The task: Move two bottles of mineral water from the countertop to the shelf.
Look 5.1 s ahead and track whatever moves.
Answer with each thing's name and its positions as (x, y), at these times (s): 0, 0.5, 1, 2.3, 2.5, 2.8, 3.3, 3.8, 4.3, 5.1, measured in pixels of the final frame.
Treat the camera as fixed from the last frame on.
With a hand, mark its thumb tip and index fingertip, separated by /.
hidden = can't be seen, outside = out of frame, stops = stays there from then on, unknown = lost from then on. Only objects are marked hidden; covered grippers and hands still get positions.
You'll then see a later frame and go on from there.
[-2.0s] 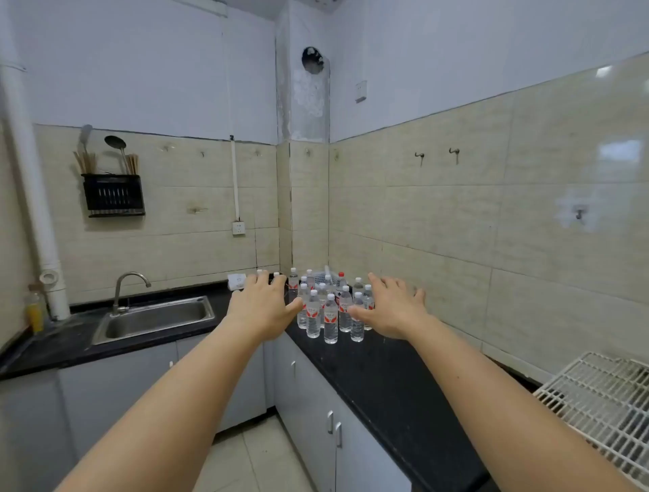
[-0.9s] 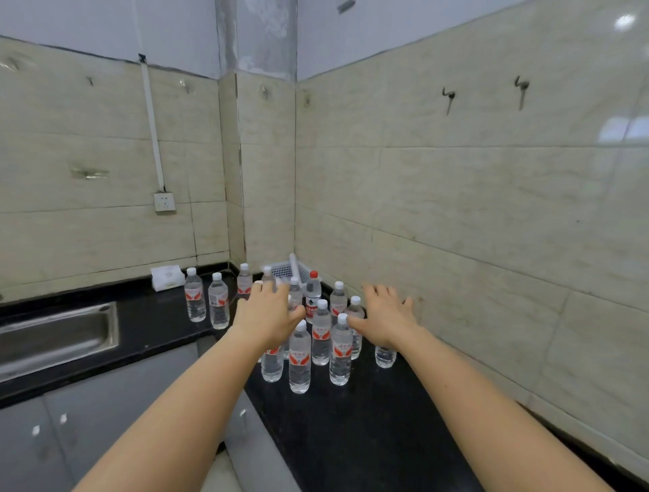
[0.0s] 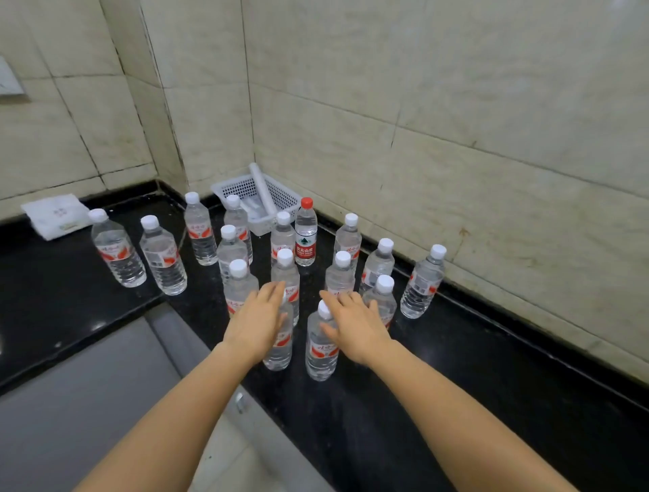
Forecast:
white-capped water bottle: (280, 340) (310, 360) outside hidden hidden hidden hidden hidden hidden hidden
white-capped water bottle: (321, 345) (363, 370) outside hidden hidden hidden hidden hidden hidden hidden
left hand: (286, 311)/(281, 277) (329, 331)/(315, 335) outside unknown
right hand: (322, 319)/(323, 286) (375, 352)/(384, 342) outside unknown

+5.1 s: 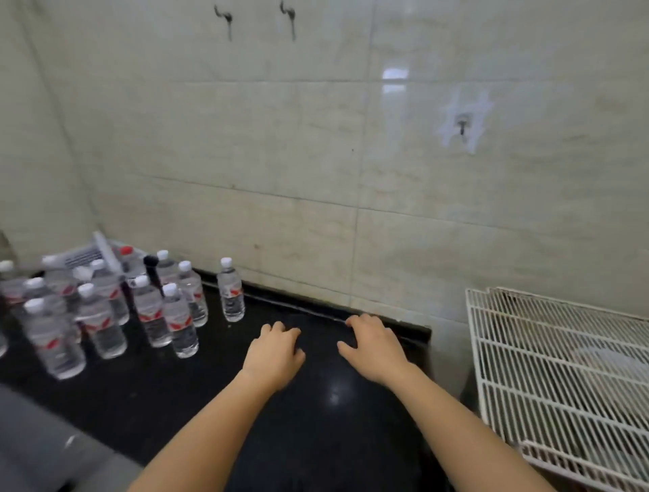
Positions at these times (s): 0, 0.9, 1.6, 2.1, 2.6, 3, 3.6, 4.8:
white-capped water bottle: (180, 322) (180, 322) (180, 318) (175, 334) (265, 360) (467, 319) (639, 290) (627, 279)
white-capped water bottle: (231, 290) (231, 290) (229, 294) (236, 325) (329, 362) (542, 332) outside outside
left hand: (301, 346)/(297, 328) (165, 294)/(160, 277) (174, 289)/(170, 280) (176, 304)/(168, 309) (273, 311)/(261, 320) (499, 257)/(486, 260) outside outside
right hand: (338, 337)/(346, 315) (210, 293)/(220, 281) (221, 270)/(225, 262) (220, 295)/(234, 293) (316, 319)/(339, 323) (554, 259)/(615, 268) outside outside

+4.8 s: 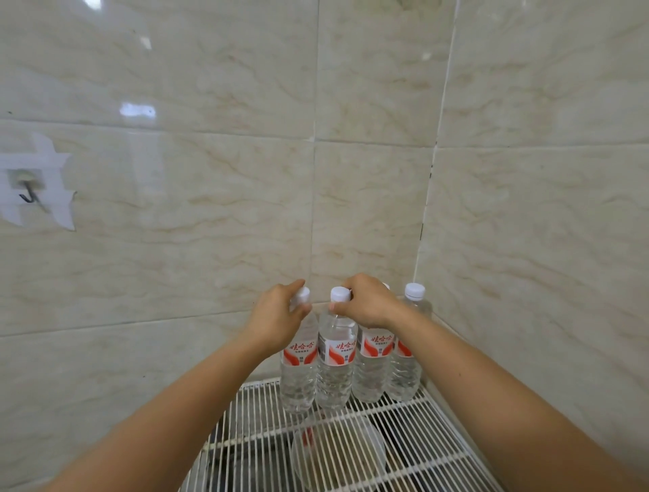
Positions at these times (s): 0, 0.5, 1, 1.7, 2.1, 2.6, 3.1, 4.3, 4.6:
left hand: (308, 300)/(300, 274) (215, 339)/(211, 307) outside unknown
right hand: (329, 306)/(345, 306) (261, 309)/(267, 289) outside unknown

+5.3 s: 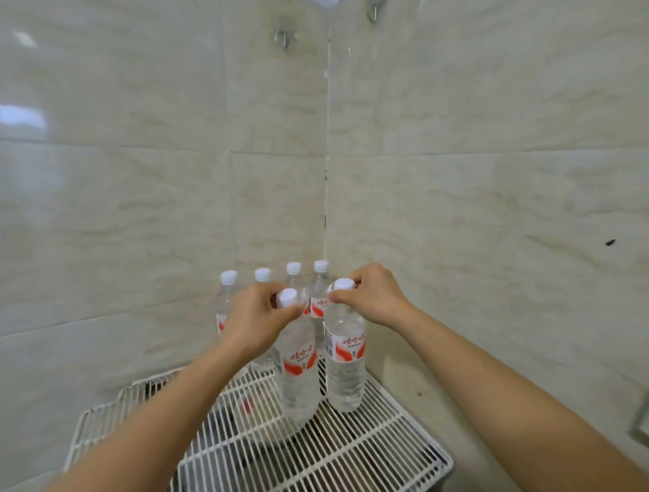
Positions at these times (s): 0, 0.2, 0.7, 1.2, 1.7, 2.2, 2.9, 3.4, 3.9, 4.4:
white-capped water bottle: (296, 358) (300, 338) (306, 325) (311, 329) (311, 329) (307, 336) stops
white-capped water bottle: (345, 347) (339, 334) (337, 325) stops
left hand: (302, 305)/(283, 313) (307, 292)/(289, 300) (314, 287)/(307, 290) (321, 291)/(313, 293) (320, 292)/(316, 285) (272, 360)/(258, 337) unknown
right hand: (332, 295)/(352, 301) (328, 290)/(345, 293) (329, 287)/(348, 288) (330, 287)/(349, 288) (327, 286)/(335, 291) (313, 340)/(320, 333) outside unknown

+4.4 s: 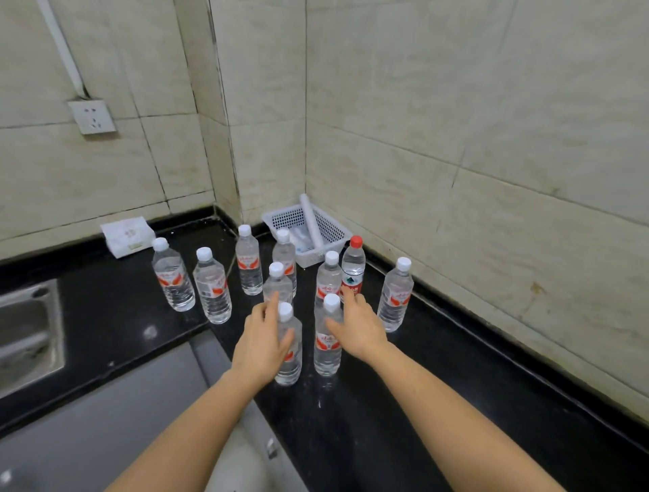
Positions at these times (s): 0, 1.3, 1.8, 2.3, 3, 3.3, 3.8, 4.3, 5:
white-capped water bottle: (288, 345) outside outside hidden hidden hidden hidden hidden hidden
white-capped water bottle: (328, 337) outside hidden hidden hidden hidden hidden hidden hidden
left hand: (292, 328)/(275, 288) outside unknown
right hand: (326, 316)/(340, 284) outside unknown

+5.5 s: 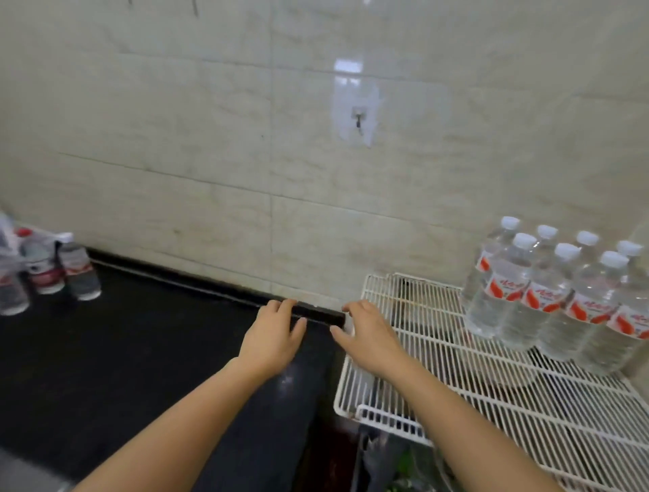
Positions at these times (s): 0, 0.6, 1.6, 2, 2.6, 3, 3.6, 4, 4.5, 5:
red-capped water bottle: (40, 262) (40, 262) (40, 262) (40, 262) (32, 265) (52, 265) (107, 326) (187, 339) (348, 309) (483, 315)
white-capped water bottle: (78, 267) (78, 267) (78, 267) (78, 267) (74, 273) (82, 286) (141, 338) (233, 365) (416, 338) (563, 351)
left hand: (303, 314)/(293, 294) (9, 364)/(8, 348) outside (22, 231)/(22, 217) (20, 237)/(12, 239) (32, 239)/(22, 239) (84, 291)/(79, 291) (169, 291)/(190, 265) (363, 258)/(362, 235) (525, 266)/(518, 233)
right hand: (331, 323)/(342, 304) (50, 377)/(83, 347) (33, 266)/(53, 255) (54, 240)/(64, 226) (47, 246)/(59, 244) (54, 251)/(67, 253) (106, 291)/(113, 295) (197, 295)/(213, 309) (409, 253)/(436, 277) (576, 277)/(610, 299)

